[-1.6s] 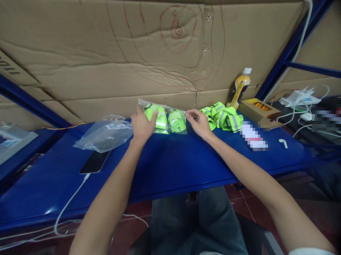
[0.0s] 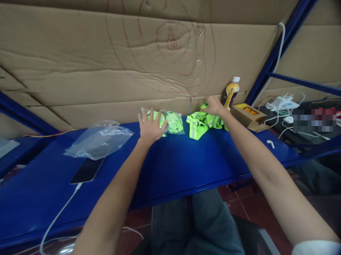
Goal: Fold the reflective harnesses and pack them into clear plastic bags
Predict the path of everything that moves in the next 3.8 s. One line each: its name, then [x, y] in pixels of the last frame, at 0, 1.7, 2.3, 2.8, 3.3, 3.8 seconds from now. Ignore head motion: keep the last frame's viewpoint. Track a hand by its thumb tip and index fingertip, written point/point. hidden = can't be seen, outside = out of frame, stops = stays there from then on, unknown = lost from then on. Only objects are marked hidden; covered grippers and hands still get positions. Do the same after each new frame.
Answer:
neon green reflective harness: [216, 115] [175, 84] [182, 104] [175, 92] [190, 101] [192, 99]
left hand: [166, 122]/[160, 112] [172, 86]/[166, 83] [182, 91]/[179, 97] [166, 91]/[163, 92] [173, 102]/[171, 96] [184, 94]/[189, 86]
right hand: [200, 108]/[202, 104] [183, 77]/[179, 63] [178, 97]/[180, 92] [204, 87]/[207, 81] [189, 95]/[195, 95] [186, 83]/[190, 89]

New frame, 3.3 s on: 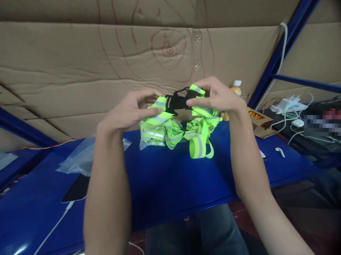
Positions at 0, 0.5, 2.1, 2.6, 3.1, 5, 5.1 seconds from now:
neon green reflective harness: [184, 115] [187, 112] [173, 113] [177, 154] [173, 148] [169, 145] [169, 145]
left hand: [169, 112]/[167, 104] [181, 103]/[186, 94] unknown
right hand: [186, 105]/[193, 102] [182, 92]/[188, 97] [289, 106]/[298, 104] [336, 86]/[335, 86] unknown

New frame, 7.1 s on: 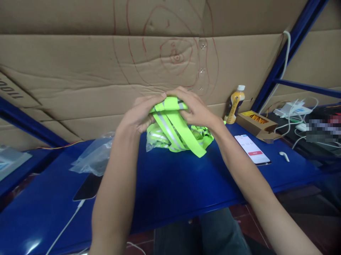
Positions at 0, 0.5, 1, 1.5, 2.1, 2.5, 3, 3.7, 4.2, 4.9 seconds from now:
neon green reflective harness: [173, 120] [171, 116] [176, 122] [174, 113] [184, 112] [169, 110] [171, 107] [172, 109] [180, 143] [182, 149]
left hand: [169, 95]/[169, 102] [175, 109]/[168, 95] unknown
right hand: [176, 111]/[163, 100] [173, 114]/[170, 102] [174, 120]/[168, 111] [176, 118]/[167, 101] [183, 119]/[187, 111] [172, 111]/[170, 104] [173, 121]/[169, 99] [170, 115]/[169, 101] [183, 131]/[180, 124] [181, 138]/[183, 140]

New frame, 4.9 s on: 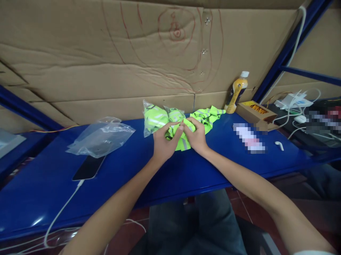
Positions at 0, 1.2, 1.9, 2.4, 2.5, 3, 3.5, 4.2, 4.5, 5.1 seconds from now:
neon green reflective harness: [180, 135] [177, 132] [183, 139] [178, 140] [175, 144] [181, 140] [185, 137] [179, 135] stops
left hand: [182, 127]/[181, 127] [183, 135]/[177, 135] [190, 145]/[182, 125] unknown
right hand: [179, 123]/[181, 126] [180, 120]/[173, 124] [172, 132]/[178, 131] [170, 134]/[173, 129] [169, 137]/[173, 131] [177, 130]/[177, 125] [179, 123]/[180, 124] [176, 123]/[179, 127] [176, 124]/[175, 124] [170, 133]/[170, 123]

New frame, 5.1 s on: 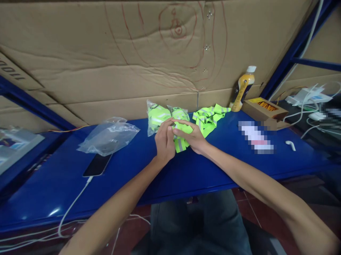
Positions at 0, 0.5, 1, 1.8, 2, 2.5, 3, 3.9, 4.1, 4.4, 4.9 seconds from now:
neon green reflective harness: [182, 136] [182, 137] [190, 125] [197, 119] [192, 122] [189, 125] [189, 127] [186, 128] [184, 129] [183, 134] [180, 130]
clear plastic bag: [110, 138] [110, 138] [107, 138] [165, 124] [156, 127] [156, 132] [160, 135] [161, 136] [157, 139] [163, 139] [164, 135]
left hand: [171, 127]/[178, 122] [169, 129]/[181, 118] [143, 128]/[128, 118] [185, 135]/[176, 104] [191, 137]/[175, 105] [188, 137]/[177, 111] [191, 137]/[183, 112] [189, 142]/[182, 112] [185, 138]/[180, 111] [189, 143]/[181, 111] [182, 139]/[177, 122]
right hand: [172, 132]/[173, 122] [171, 135]/[175, 125] [185, 122]/[189, 115] [197, 111]/[200, 103] [188, 118]/[191, 109] [183, 125]/[185, 112] [185, 123]/[187, 117] [184, 136]/[185, 121] [179, 135]/[185, 125] [180, 144]/[186, 136] [175, 138]/[182, 130]

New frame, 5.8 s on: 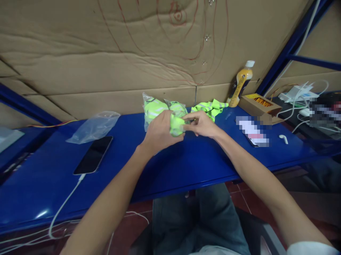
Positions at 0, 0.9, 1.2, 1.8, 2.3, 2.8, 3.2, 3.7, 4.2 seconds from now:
neon green reflective harness: [175, 126] [174, 139] [173, 135] [173, 131] [171, 131] [175, 133] [173, 133] [169, 111] [165, 102]
clear plastic bag: [169, 127] [172, 137] [173, 134] [173, 130] [171, 131] [175, 132] [173, 132] [169, 110] [164, 100]
left hand: [180, 133]/[176, 118] [181, 117]/[179, 116] [179, 116]/[176, 115] [165, 107]/[166, 122] [160, 106]/[164, 116] [168, 111]/[168, 115] [166, 109]/[165, 113] [170, 110]/[159, 103] [170, 99]/[155, 87]
right hand: [180, 128]/[179, 125] [181, 118]/[179, 120] [185, 115]/[187, 113] [185, 111]/[185, 112] [185, 112]/[186, 114] [184, 113]/[185, 113] [180, 115]/[180, 117] [171, 126]/[176, 119] [186, 118]/[191, 113]

